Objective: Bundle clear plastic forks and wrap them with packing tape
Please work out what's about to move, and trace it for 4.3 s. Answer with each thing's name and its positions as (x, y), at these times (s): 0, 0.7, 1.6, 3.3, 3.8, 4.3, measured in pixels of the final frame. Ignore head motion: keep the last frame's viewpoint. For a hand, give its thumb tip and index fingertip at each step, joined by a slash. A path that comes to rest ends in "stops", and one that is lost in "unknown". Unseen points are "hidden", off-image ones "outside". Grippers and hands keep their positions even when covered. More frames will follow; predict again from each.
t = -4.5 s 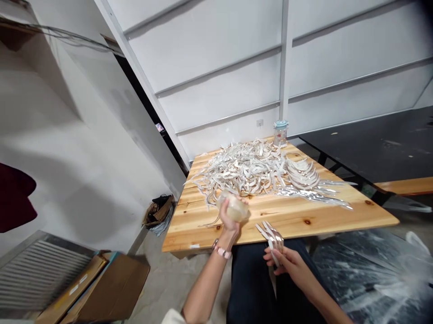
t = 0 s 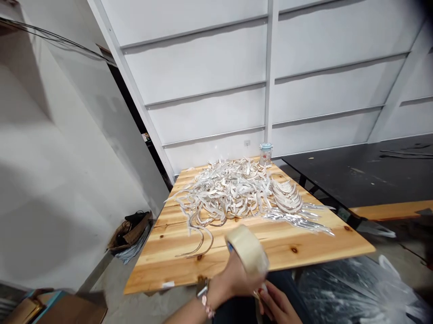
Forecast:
roll of clear packing tape: (246, 251) (236, 234) (224, 242) hidden (175, 203) (171, 203)
bundle of shiny curved plastic pieces: (260, 295) (252, 280) (294, 218) hidden hidden hidden
left hand: (265, 264)/(261, 263) (249, 237)/(252, 242) (236, 241)/(242, 242) unknown
right hand: (261, 292)/(261, 304) (261, 294)/(260, 308) (295, 224)/(292, 218) (222, 210)/(214, 209) (240, 190)/(238, 189) (238, 178)/(238, 175)

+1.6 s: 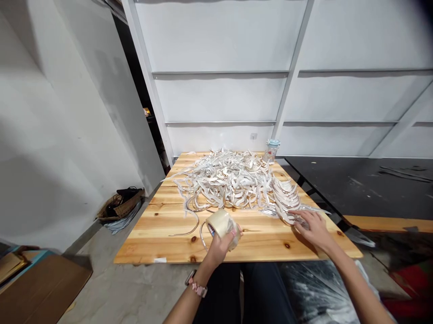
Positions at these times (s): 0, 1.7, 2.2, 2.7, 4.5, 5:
roll of clear packing tape: (223, 228) hidden (174, 183) (170, 183) (179, 185) (177, 185)
right hand: (292, 221)/(289, 215) (223, 197)/(214, 195) (242, 180)/(241, 179) (242, 168)/(242, 166) (242, 168)/(239, 169) (234, 174)/(235, 173)

